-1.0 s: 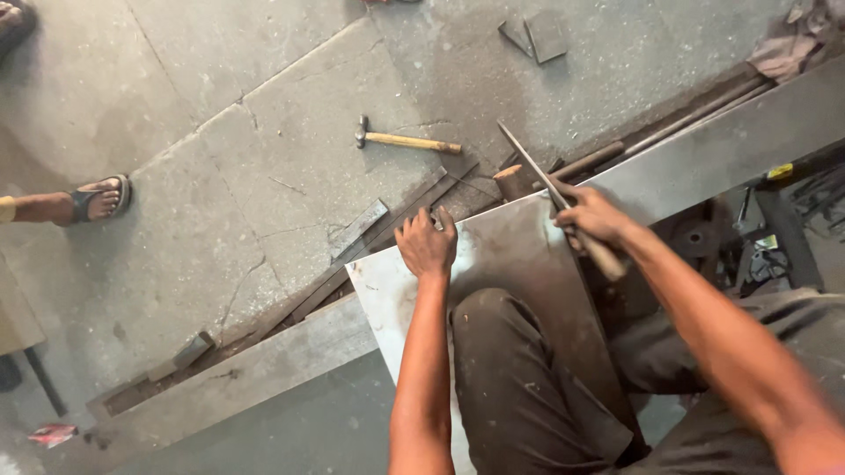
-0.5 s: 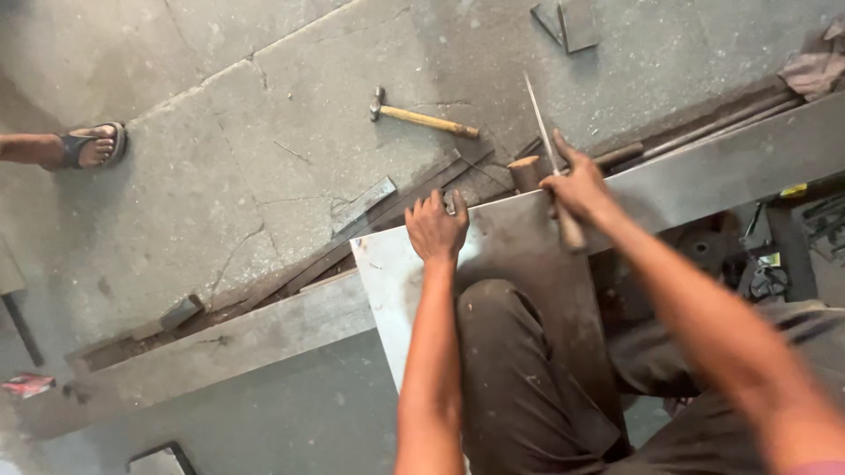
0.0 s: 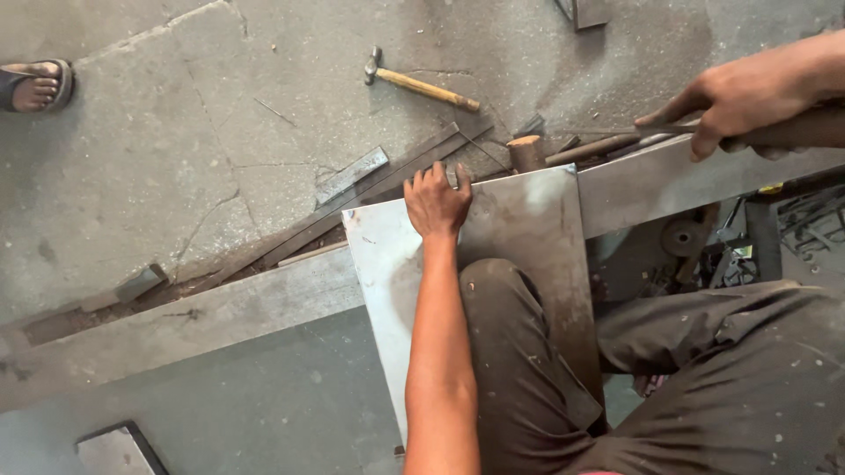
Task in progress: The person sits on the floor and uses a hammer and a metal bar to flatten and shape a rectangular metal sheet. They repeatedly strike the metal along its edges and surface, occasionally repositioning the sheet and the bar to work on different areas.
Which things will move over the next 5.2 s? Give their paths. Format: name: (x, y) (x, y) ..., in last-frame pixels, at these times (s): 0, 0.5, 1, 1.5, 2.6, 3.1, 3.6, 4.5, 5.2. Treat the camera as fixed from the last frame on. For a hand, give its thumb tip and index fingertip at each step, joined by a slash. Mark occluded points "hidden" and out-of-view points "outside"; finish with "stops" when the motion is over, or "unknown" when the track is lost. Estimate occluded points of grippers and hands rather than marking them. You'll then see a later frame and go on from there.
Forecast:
long metal file with wooden handle: (693, 129) (690, 131) (681, 135) (676, 131) (663, 154) (606, 167) (592, 194) (669, 142) (636, 162)
right hand: (701, 157)/(670, 115) (706, 156)/(667, 122) (689, 163)/(650, 124) (680, 156)/(643, 124) (659, 181)/(624, 166) (613, 185)/(606, 180) (585, 216)/(582, 187) (649, 150)/(627, 111) (642, 176)/(627, 164)

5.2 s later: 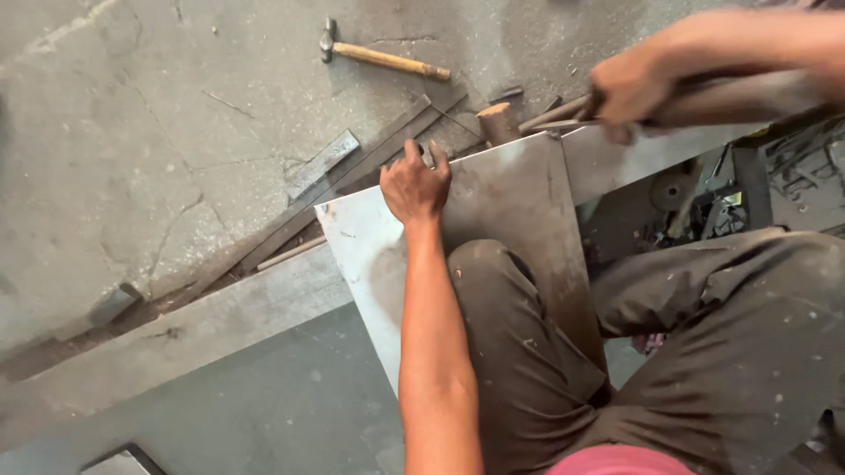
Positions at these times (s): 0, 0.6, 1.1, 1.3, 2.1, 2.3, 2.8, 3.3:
long metal file with wooden handle: (621, 119) (562, 157) (555, 214) (581, 171) (562, 124) (579, 182) (614, 37) (630, 55)
left hand: (434, 139)/(418, 151) (434, 144)/(418, 156) (434, 140)/(419, 149) (433, 144)/(419, 155) (434, 141)/(421, 154) (434, 143)/(421, 157) (431, 138)/(422, 155) (417, 149)/(402, 142)
right hand: (629, 134)/(611, 122) (555, 178)/(555, 139) (559, 226)/(554, 159) (573, 179)/(570, 119) (544, 163)/(585, 106) (569, 204)/(586, 164) (601, 60)/(617, 15) (628, 101)/(629, 65)

